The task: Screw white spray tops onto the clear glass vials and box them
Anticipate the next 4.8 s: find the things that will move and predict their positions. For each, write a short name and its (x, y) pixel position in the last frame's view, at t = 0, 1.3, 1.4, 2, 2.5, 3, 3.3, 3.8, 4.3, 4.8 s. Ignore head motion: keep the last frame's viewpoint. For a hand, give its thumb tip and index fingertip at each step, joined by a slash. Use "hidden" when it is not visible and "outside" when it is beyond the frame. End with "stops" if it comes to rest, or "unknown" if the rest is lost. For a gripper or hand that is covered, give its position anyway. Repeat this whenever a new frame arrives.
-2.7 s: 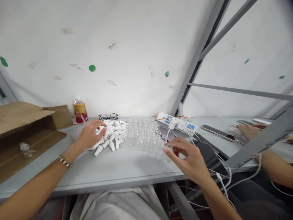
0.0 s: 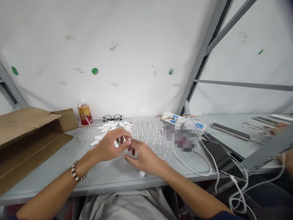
clear glass vial: (128, 145) hidden hidden hidden (134, 167) (134, 170) (134, 171) (132, 170) (128, 163) (130, 162)
white spray top: (120, 143) hidden hidden (126, 163) (125, 169) (124, 173) (125, 174) (122, 173) (118, 162) (119, 163)
small clear plastic cap: (116, 144) hidden hidden hidden (111, 145) (74, 133) (75, 140) hidden hidden hidden
left hand: (129, 140)/(131, 139) (134, 179)/(135, 177) (129, 170)/(131, 172) (124, 158)/(119, 167) (113, 142)/(106, 154) (76, 131)/(72, 133) (82, 138)/(75, 142) (76, 135)/(76, 130) (120, 165)/(118, 165) (120, 165)/(121, 161)
right hand: (125, 154)/(124, 150) (128, 151)/(125, 159) (128, 151)/(126, 159) (126, 155)/(136, 167) (129, 161)/(132, 172) (128, 165)/(131, 175) (128, 169)/(130, 175) (124, 169)/(127, 175) (121, 161)/(127, 168) (124, 156)/(126, 164)

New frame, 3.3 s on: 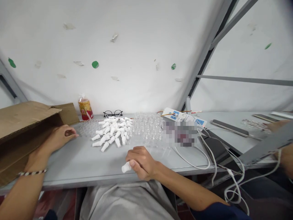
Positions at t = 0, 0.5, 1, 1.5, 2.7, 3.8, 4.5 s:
clear glass vial: (136, 164) (133, 164) (129, 157) (131, 157) (131, 157) (129, 159) (144, 138)
white spray top: (126, 167) (123, 167) (119, 156) (121, 157) (119, 157) (105, 142) (107, 145)
left hand: (83, 133)/(77, 137) (77, 130)/(78, 125) (121, 159)/(119, 159) (122, 159)/(122, 156) (122, 160)/(120, 156) (104, 136)/(102, 141) (111, 147)/(109, 146)
right hand: (130, 162)/(131, 169) (125, 163)/(128, 169) (123, 156)/(128, 162) (125, 151)/(127, 158) (123, 153)/(129, 162) (119, 164)/(122, 158) (136, 135)/(138, 135)

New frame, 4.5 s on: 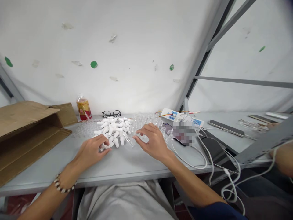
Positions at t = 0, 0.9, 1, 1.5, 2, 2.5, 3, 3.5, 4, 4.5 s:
clear glass vial: (142, 138) (143, 138) (143, 138) (143, 138) (144, 138) (150, 132) (145, 136) (140, 139) (141, 140) hidden
white spray top: (106, 145) (120, 135) (120, 135) hidden hidden hidden hidden hidden hidden hidden
left hand: (109, 148)/(107, 147) (124, 139)/(126, 134) (124, 141)/(126, 135) (124, 145)/(127, 137) (130, 149)/(127, 139) (127, 145)/(126, 144) (127, 133)/(119, 136) (132, 141)/(127, 139) (130, 137)/(126, 136) (90, 97)/(82, 92)
right hand: (134, 136)/(136, 135) (135, 135)/(138, 138) (135, 136)/(137, 137) (135, 136)/(137, 138) (136, 135)/(137, 136) (144, 128)/(144, 129) (138, 133)/(138, 133) (135, 138)/(134, 135) (136, 139)/(134, 137) (139, 138)/(137, 135)

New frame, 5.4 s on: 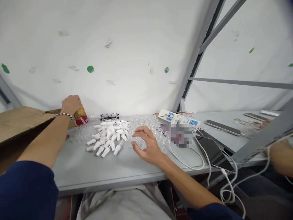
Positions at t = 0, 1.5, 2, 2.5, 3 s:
amber drink bottle with white cap: (80, 114) (131, 162) (136, 147) (131, 144) (133, 143)
left hand: (81, 100)/(78, 102) (129, 148)/(112, 141) (122, 140)/(127, 134) (124, 127)/(106, 140) (115, 138)/(121, 129)
right hand: (133, 140)/(132, 137) (132, 184)/(128, 160) (135, 161)/(133, 142) (135, 154)/(133, 140) (135, 154)/(134, 138)

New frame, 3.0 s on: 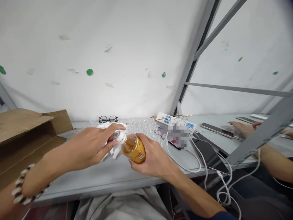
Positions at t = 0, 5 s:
amber drink bottle with white cap: (133, 148) (118, 173)
left hand: (115, 143)/(121, 133) (102, 171)/(104, 157)
right hand: (135, 159)/(134, 143) (118, 198)/(118, 168)

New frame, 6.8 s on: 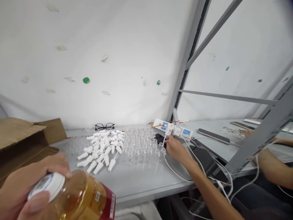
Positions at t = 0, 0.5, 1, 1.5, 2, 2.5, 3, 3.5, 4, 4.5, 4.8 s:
amber drink bottle with white cap: hidden hidden (70, 110) (67, 122) (67, 124) (64, 124) stops
white spray top: hidden hidden hidden hidden hidden (94, 167) (94, 167) (94, 168) (94, 163) stops
clear glass vial: hidden hidden hidden hidden hidden hidden (134, 157) (134, 157) (132, 162) (125, 165) (125, 169)
right hand: (169, 142)/(165, 139) (177, 140)/(177, 136) unknown

